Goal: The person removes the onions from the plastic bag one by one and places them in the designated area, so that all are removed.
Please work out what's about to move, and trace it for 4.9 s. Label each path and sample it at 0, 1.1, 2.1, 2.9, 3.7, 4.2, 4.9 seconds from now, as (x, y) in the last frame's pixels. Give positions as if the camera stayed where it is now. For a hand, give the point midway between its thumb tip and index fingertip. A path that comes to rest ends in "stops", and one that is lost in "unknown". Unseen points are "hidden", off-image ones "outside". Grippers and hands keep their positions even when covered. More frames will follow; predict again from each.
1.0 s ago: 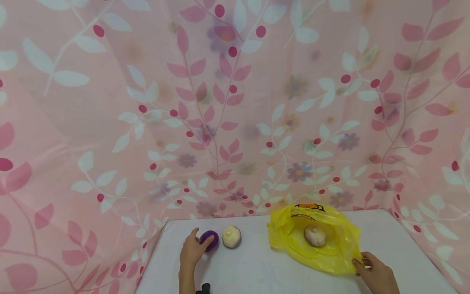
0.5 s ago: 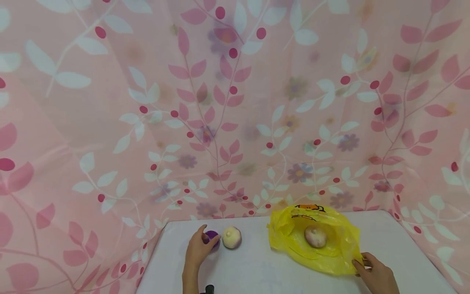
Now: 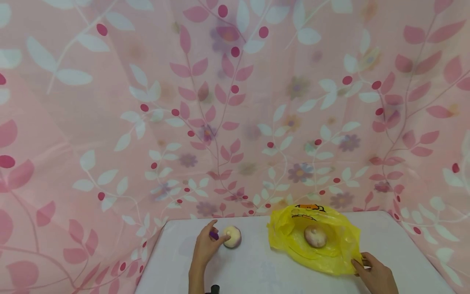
left hand: (221, 230) (244, 235) (272, 241) (287, 240) (301, 241) (307, 238) (312, 236)

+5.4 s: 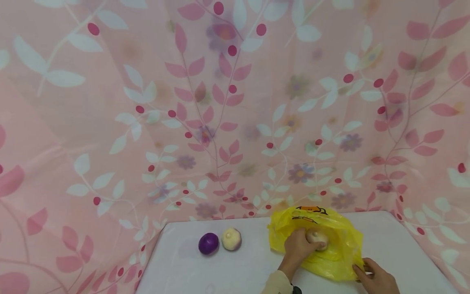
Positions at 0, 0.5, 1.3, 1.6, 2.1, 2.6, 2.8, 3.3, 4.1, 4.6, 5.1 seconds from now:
pale pinkish-white onion: (317, 239) (318, 239) (318, 240) (318, 240) (317, 242) (316, 242) (315, 242) (310, 242) (301, 239) (293, 237) (281, 237)
left hand: (318, 242) (319, 242) (319, 244) (319, 244) (317, 245) (317, 245) (315, 246) (312, 245) (301, 239) (293, 237) (281, 237)

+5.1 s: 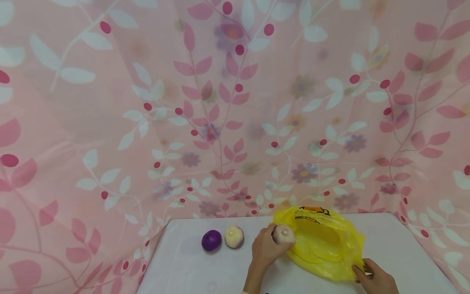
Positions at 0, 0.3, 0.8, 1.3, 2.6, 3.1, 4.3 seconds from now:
pale pinkish-white onion: (283, 236) (277, 236) (264, 236) (256, 239) (228, 248) (225, 251) (225, 255)
left hand: (284, 236) (277, 236) (264, 237) (255, 239) (226, 248) (223, 251) (223, 256)

